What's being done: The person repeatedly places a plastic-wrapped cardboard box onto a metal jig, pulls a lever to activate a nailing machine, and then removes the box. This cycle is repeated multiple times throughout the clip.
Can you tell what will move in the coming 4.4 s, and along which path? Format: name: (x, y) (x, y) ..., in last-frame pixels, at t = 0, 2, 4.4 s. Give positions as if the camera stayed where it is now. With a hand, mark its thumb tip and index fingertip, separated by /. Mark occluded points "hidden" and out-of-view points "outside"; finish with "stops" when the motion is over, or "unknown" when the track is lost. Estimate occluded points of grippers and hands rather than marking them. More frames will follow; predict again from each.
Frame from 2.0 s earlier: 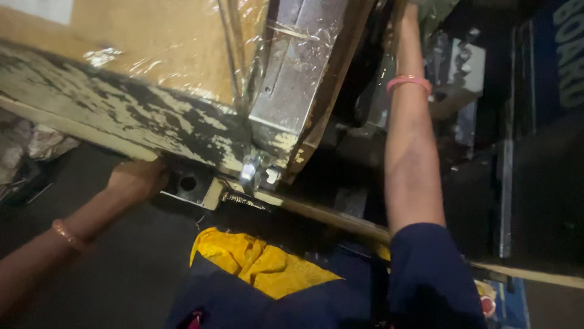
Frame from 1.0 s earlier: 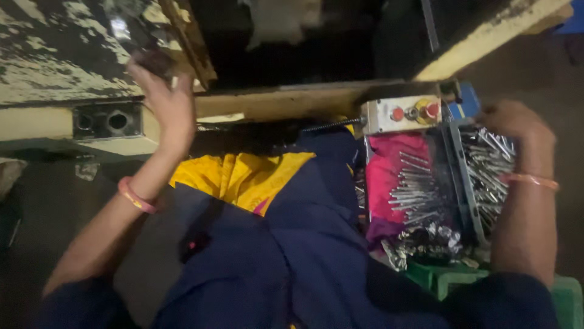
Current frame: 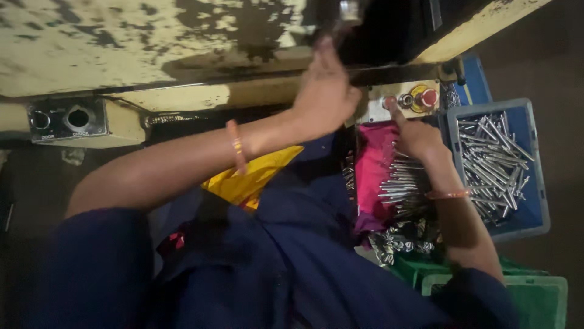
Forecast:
sliding machine door with peeling cream paint: (182, 32) outside outside
right hand: (398, 145)/(394, 100) outside outside

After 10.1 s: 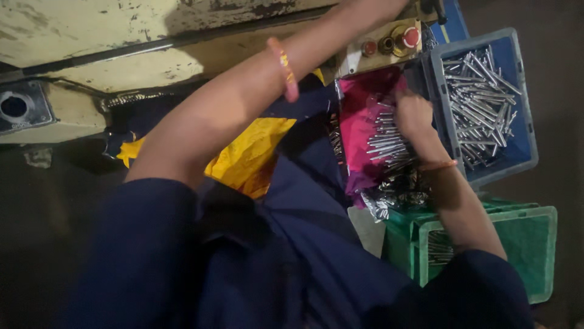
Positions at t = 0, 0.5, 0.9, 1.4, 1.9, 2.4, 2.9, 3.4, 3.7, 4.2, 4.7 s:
sliding machine door with peeling cream paint: outside (179, 18) (187, 8) outside outside outside outside outside outside outside outside
short steel rod: hidden (394, 94) (411, 87) outside outside hidden hidden hidden hidden hidden hidden
right hand: (400, 107)/(400, 102) (399, 100)/(404, 95) (412, 91)/(412, 83) outside outside outside outside outside outside outside unknown

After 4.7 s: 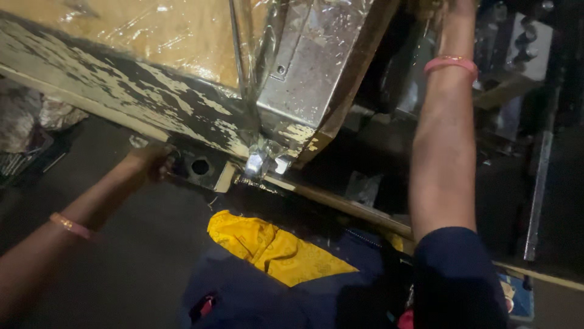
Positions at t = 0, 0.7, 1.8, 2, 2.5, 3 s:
sliding machine door with peeling cream paint: (151, 82) (151, 82) (189, 137) (207, 155) (289, 224) (341, 179)
left hand: (168, 146)/(171, 158) (181, 160)/(171, 149) (254, 165)/(224, 129) (296, 178)/(256, 142) (412, 270)/(406, 222) (482, 281)/(499, 244)

